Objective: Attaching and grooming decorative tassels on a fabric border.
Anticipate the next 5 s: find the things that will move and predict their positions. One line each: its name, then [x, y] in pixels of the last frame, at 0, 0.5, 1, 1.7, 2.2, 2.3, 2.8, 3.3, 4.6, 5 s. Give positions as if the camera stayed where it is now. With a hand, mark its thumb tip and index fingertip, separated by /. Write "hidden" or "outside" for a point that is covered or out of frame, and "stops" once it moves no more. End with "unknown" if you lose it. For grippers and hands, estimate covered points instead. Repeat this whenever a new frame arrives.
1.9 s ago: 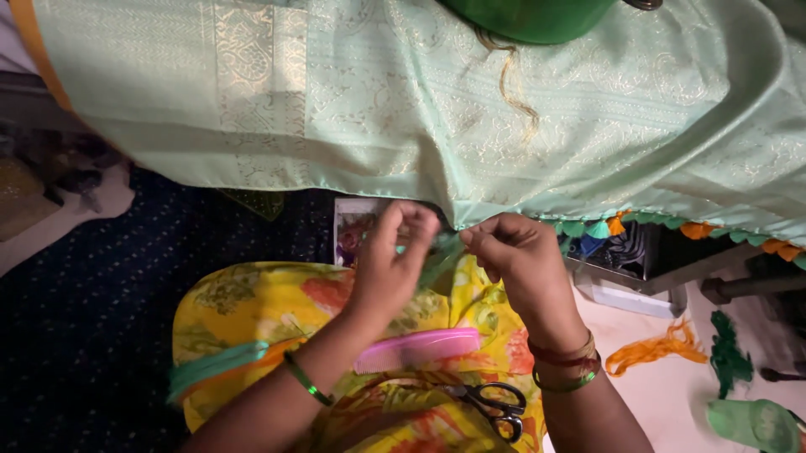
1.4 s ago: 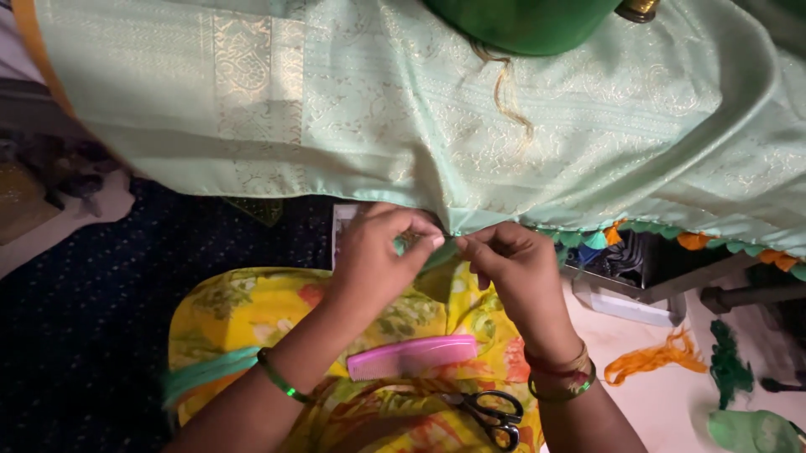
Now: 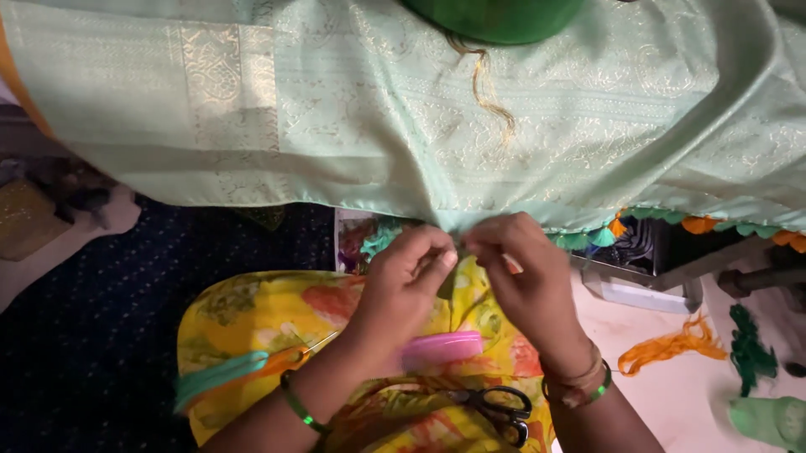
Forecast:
mint green thread bundle: [458, 249] [459, 276] [461, 269] [464, 259] [461, 257] [459, 261] [449, 267] [448, 272] [442, 263] [443, 306]
left hand: [453, 257]/[450, 254] [449, 256]/[445, 255] [438, 262]/[443, 252] [449, 281]/[454, 271] [471, 290]/[466, 274] [462, 287]/[463, 271] [428, 268]/[447, 249] [436, 244]/[428, 246] [467, 265]/[460, 258] [477, 275]/[472, 267]
right hand: [480, 253]/[471, 238] [476, 255]/[481, 238] [466, 259]/[456, 236] [482, 248]/[485, 241] [474, 274]/[476, 267] [478, 271]/[479, 264] [484, 268]/[486, 257] [504, 280]/[475, 255] [486, 260]/[486, 250] [493, 276]/[487, 265]

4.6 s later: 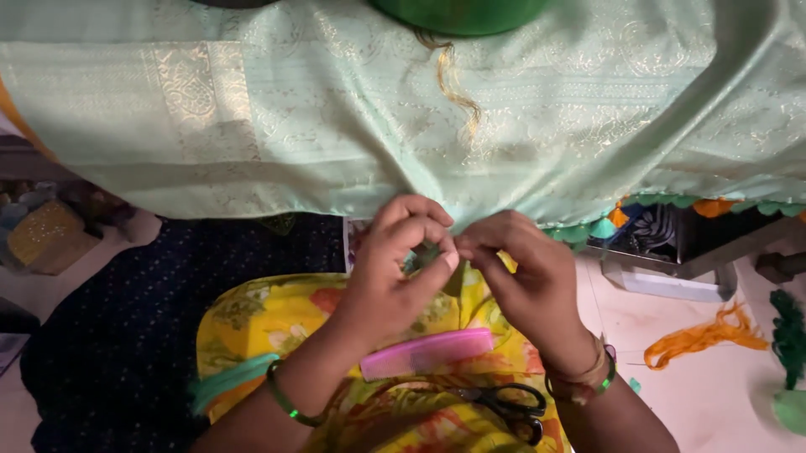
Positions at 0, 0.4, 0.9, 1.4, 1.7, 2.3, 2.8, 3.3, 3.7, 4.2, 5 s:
mint green saree with gold pattern: [350, 120] [354, 114] [353, 120] [349, 100] stops
black-handled scissors: [494, 400] [494, 400] [494, 400] [494, 400] [491, 401] [551, 373] [546, 333] [595, 307] [540, 259] [535, 251] [491, 416]
mint green thread bundle: [428, 257] [430, 299] [452, 272] [449, 244] [442, 253] [441, 246] [425, 232] [435, 252] [440, 241] [442, 242] [436, 296]
left hand: [452, 258]/[445, 251] [463, 267]/[457, 259] [428, 244]/[423, 246] [440, 265]/[432, 264] [435, 217]/[430, 218] [437, 213]/[432, 213] [420, 217]/[419, 215] [445, 224]/[454, 227] [437, 232]/[451, 232] [437, 231]/[451, 234] [439, 266]/[457, 274]
right hand: [473, 252]/[470, 241] [480, 268]/[473, 257] [487, 255]/[493, 256] [497, 368]/[486, 350] [531, 446]/[509, 416] [554, 437]/[567, 422] [546, 381]/[564, 374] [586, 359]/[609, 321] [541, 312]/[560, 260] [531, 302]/[559, 264] [474, 369]/[458, 323]

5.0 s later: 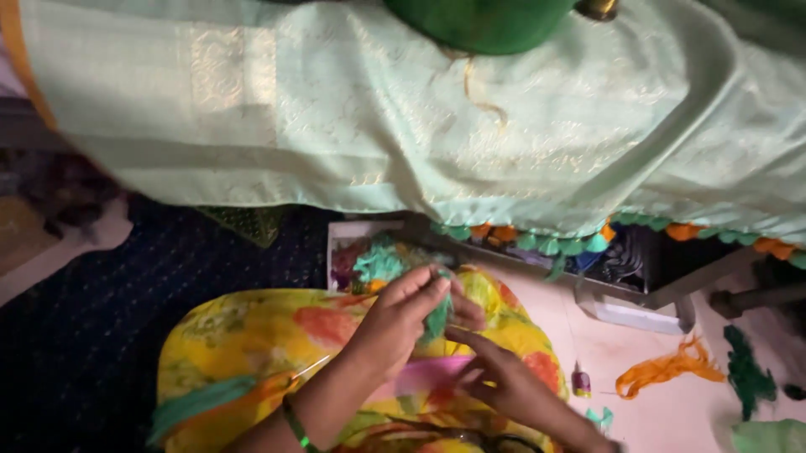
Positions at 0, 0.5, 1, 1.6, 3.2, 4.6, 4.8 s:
pink comb: [426, 376] [426, 376] [426, 376] [426, 376] [426, 376] [423, 368] [456, 368]
mint green thread bundle: [437, 312] [389, 319] [408, 332] [503, 331] hidden hidden hidden
left hand: [441, 282]/[458, 292] [393, 288]/[402, 294] [412, 314]/[421, 321] [294, 254]/[295, 250] [298, 3]/outside [373, 293]/[371, 288] [435, 321]/[436, 315]
right hand: [465, 390]/[451, 344] [447, 327]/[433, 328] [414, 314]/[394, 331] [481, 345]/[464, 285] [684, 40]/[685, 20] [454, 380]/[451, 357] [488, 372]/[480, 362]

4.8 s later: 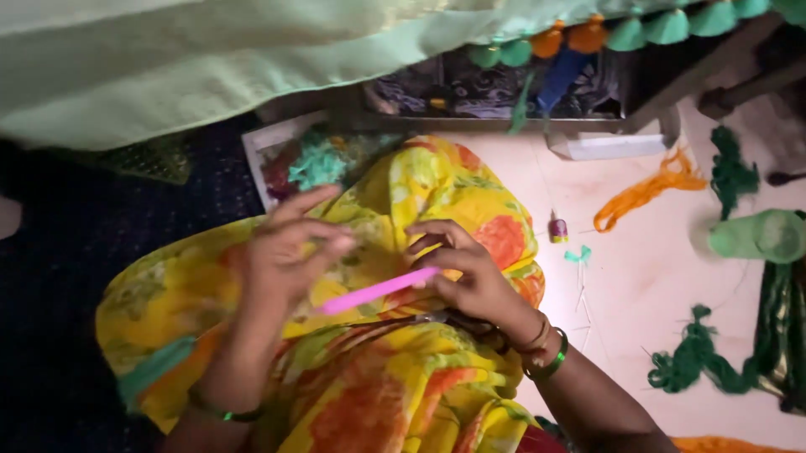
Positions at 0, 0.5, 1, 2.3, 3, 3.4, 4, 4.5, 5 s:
mint green saree with gold pattern: [264, 44] [264, 44] [264, 44] [264, 44] [264, 44] [264, 44] outside stops
pink comb: [380, 291] [528, 225] [524, 213] [528, 203] [314, 325] stops
mint green thread bundle: hidden [490, 250] [476, 239] [438, 238] [416, 223] [444, 217] [388, 189] [361, 205] [353, 194]
left hand: [345, 242]/[346, 234] [460, 259]/[452, 256] [448, 261]/[447, 264] [406, 239]/[402, 243] [400, 258]/[396, 252] [366, 133]/[366, 107] [354, 155]/[365, 138] [350, 159]/[369, 159] [339, 149]/[371, 143]
right hand: [428, 282]/[417, 273] [539, 260]/[534, 253] [552, 248]/[555, 236] [537, 247]/[532, 247] [465, 203]/[456, 200] [448, 161]/[441, 145] [421, 156]/[404, 153] [374, 161]/[368, 158] [319, 146]/[292, 128]

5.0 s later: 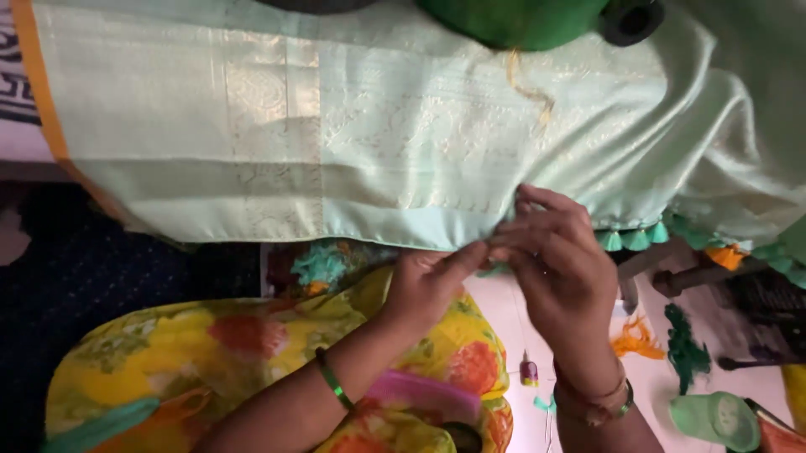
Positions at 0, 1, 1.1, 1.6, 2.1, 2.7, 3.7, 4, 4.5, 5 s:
mint green saree with gold pattern: [418, 138] [427, 140] [423, 149] [422, 134] [427, 147] [411, 138] [419, 131] [435, 124] [443, 129] [433, 121]
pink comb: [422, 395] [422, 395] [422, 395] [422, 395] [422, 395] [422, 395] [422, 395] [410, 380] [585, 299] [553, 263]
mint green thread bundle: [468, 283] [472, 264] [471, 265] [496, 221] [561, 266] [475, 291] [460, 260] [459, 266] [462, 267] [454, 261]
left hand: [487, 251]/[498, 250] [469, 234]/[487, 249] [468, 240]/[487, 243] [466, 220]/[473, 212] [471, 261]/[476, 244] [454, 257]/[467, 246] [473, 236]/[475, 222] [481, 228]/[485, 235] [480, 233]/[486, 247] [472, 229]/[469, 240]
right hand: [501, 251]/[499, 238] [517, 240]/[518, 242] [529, 215]/[531, 215] [608, 172]/[626, 178] [753, 241]/[737, 263] [545, 324]/[520, 328] [475, 288]/[468, 284] [415, 395]/[408, 361] [554, 302]/[521, 282] [543, 264]/[516, 237]

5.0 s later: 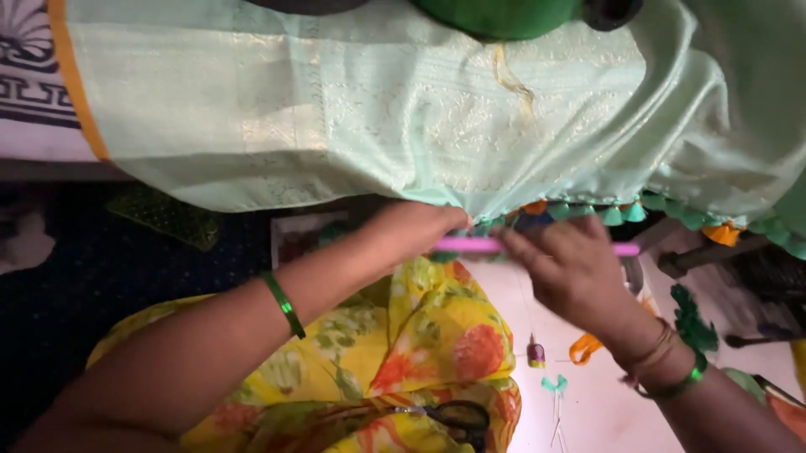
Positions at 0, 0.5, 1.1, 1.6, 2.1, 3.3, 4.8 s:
mint green saree with gold pattern: [422, 111] [428, 119] [421, 128] [411, 131] [416, 129] [417, 139] [418, 140]
pink comb: [529, 248] [538, 265] [539, 273] [543, 231] [524, 308] [378, 387] [378, 387]
left hand: [464, 218]/[463, 229] [465, 222]/[466, 231] [461, 223]/[464, 238] [458, 228]/[459, 240] [464, 231]/[461, 237] [458, 256]/[464, 258] [458, 243]/[454, 235]
right hand: [536, 250]/[506, 224] [531, 275]/[499, 251] [521, 279]/[478, 284] [529, 269]/[497, 246] [545, 313]/[514, 299] [502, 256]/[492, 249] [472, 244]/[461, 249]

